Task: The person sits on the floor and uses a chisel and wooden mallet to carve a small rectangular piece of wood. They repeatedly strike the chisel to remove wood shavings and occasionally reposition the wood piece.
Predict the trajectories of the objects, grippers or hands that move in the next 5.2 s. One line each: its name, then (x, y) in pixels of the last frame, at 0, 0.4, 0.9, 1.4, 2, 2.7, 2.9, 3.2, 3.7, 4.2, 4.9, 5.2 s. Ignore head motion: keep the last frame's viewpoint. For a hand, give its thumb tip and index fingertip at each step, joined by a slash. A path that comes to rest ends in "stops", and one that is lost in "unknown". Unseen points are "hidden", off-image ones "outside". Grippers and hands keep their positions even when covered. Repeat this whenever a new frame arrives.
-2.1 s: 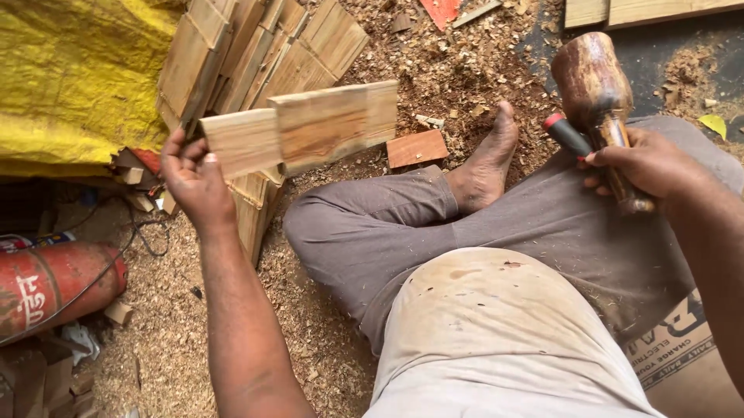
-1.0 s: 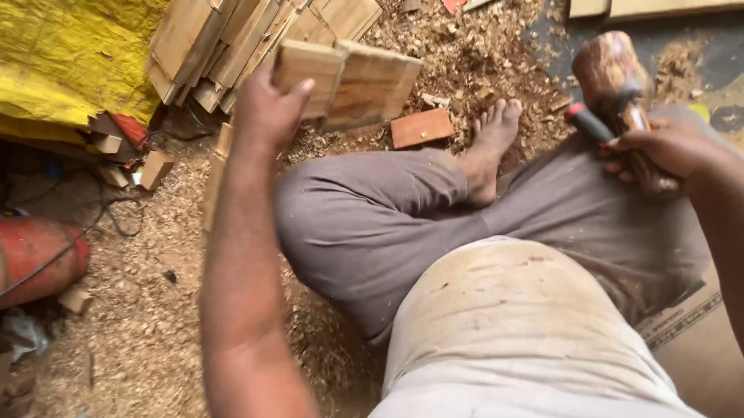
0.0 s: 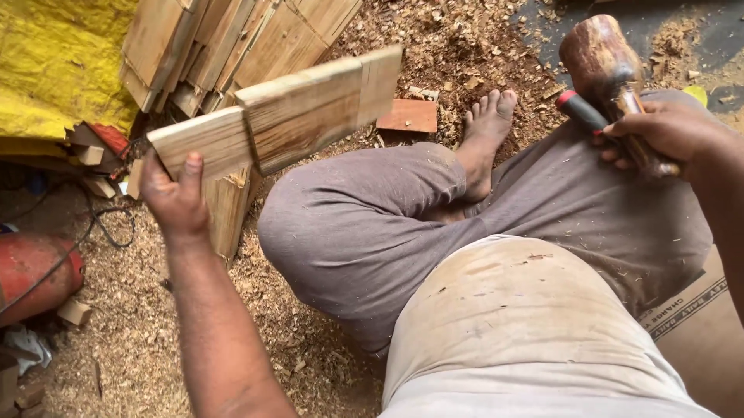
notched wooden plank: (285, 116) (366, 114) (380, 119) (370, 121) stops
wooden mallet: (611, 84) (617, 85) (628, 84) (633, 85) (645, 84) (516, 38) (523, 26) (509, 15) (485, 28) (464, 42) (484, 34) (514, 56)
chisel with red and black handle: (585, 114) (590, 113) (600, 114) (607, 118) (618, 121) (372, 52) (377, 29) (378, 30) (386, 37) (384, 40) (390, 35) (351, 29)
left hand: (206, 151)/(190, 139) (361, 174)/(351, 165) (324, 186)/(314, 180) (305, 141)/(278, 120) (388, 20)/(373, 39) (385, 10)/(395, 17) (402, 19)/(392, 20) (407, 14)/(402, 15) (414, 28)/(401, 37) (414, 33)/(400, 35) (415, 42)/(400, 46) (378, 30)/(357, 23)
right hand: (615, 127)/(609, 127) (620, 125)/(613, 126) (629, 128)/(621, 129) (638, 132)/(630, 133) (650, 140)/(641, 141) (497, 98)/(514, 41) (494, 46)/outside (487, 32)/(507, 11) (463, 42)/(477, 8) (467, 76)/outside (462, 76)/outside (513, 104)/(535, 35)

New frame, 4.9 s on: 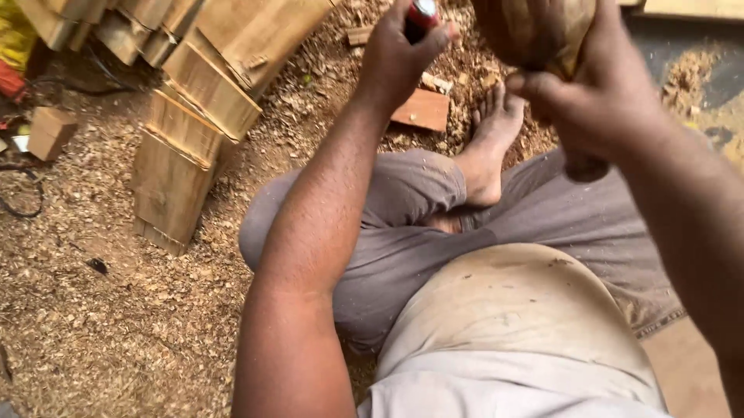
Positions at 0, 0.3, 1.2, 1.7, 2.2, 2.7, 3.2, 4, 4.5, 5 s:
wooden mallet: (549, 49) (559, 76) (620, 125) (621, 124) (618, 120) (619, 119) (619, 117) (401, 55) (370, 61) (401, 88)
chisel with red and black handle: (421, 19) (382, 4) (366, 34) (376, 52) (347, 39) (338, 56) (337, 54) (344, 64) (349, 76) (344, 71)
left hand: (449, 34)/(429, 34) (417, 13)/outside (407, 25)/(390, 23) (409, 40)/(387, 57) (384, 27)/(366, 42) (356, 19)/(350, 24) (355, 18)/(350, 28) (369, 65)/(366, 64) (380, 64)/(377, 57) (380, 64)/(366, 54)
right hand: (512, 90)/outside (550, 129)/(583, 57) (605, 156)/(630, 127) (607, 157)/(633, 129) (604, 153)/(631, 124) (606, 151)/(633, 124) (604, 151)/(635, 117) (433, 121)/(435, 9) (432, 116)/(417, 2) (458, 126)/(442, 35)

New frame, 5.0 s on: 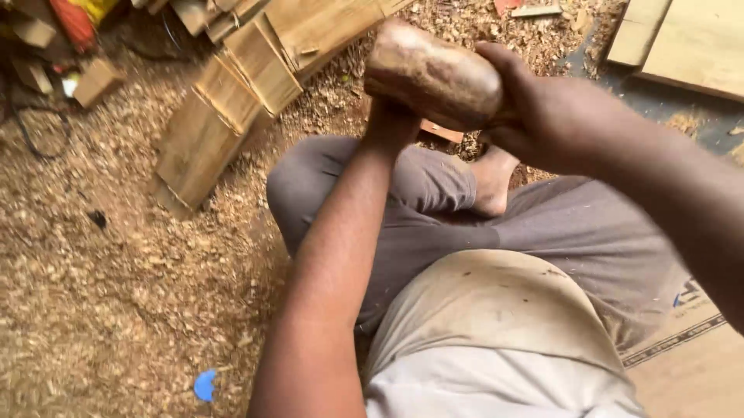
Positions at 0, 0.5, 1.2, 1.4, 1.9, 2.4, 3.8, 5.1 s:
wooden mallet: (453, 84) (642, 48) (477, 57) (548, 36) (535, 86) (640, 179) (641, 77) (578, 33)
chisel with red and black handle: (388, 68) (389, 59) (399, 71) (397, 64) (382, 67) (406, 52) (445, 29) (440, 27)
left hand: (423, 69)/(411, 58) (423, 47)/(405, 66) (421, 60)/(412, 55) (426, 66)/(414, 69) (401, 49)/(398, 61) (432, 47)/(417, 33) (472, 26)/(460, 18) (464, 27)/(453, 37)
right hand: (498, 126)/(500, 44) (631, 103)/(641, 62) (496, 115)/(505, 10) (508, 97)/outside (538, 143)/(560, 65) (630, 213)/(649, 176) (620, 98)/(642, 67) (546, 37)/(555, 43)

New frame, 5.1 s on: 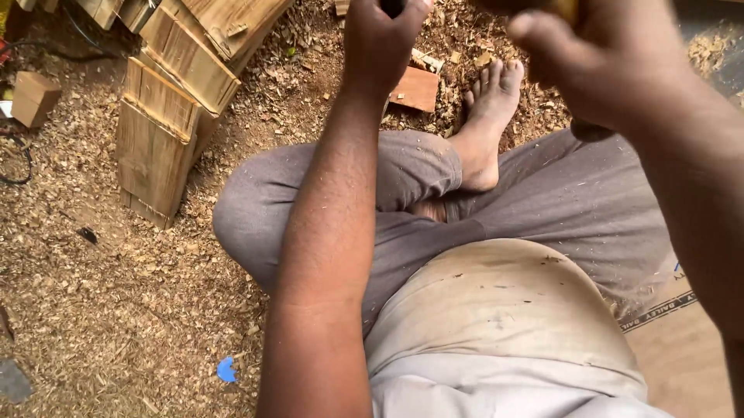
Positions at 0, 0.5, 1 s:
wooden mallet: (558, 17) (505, 25) (552, 48)
chisel with red and black handle: (392, 7) (391, 11) (365, 29)
left hand: (421, 2)/(409, 17) (410, 10)/(404, 6) (408, 15)/(380, 37)
right hand: (515, 29)/(530, 30) (502, 61)/(525, 27) (534, 75)/outside

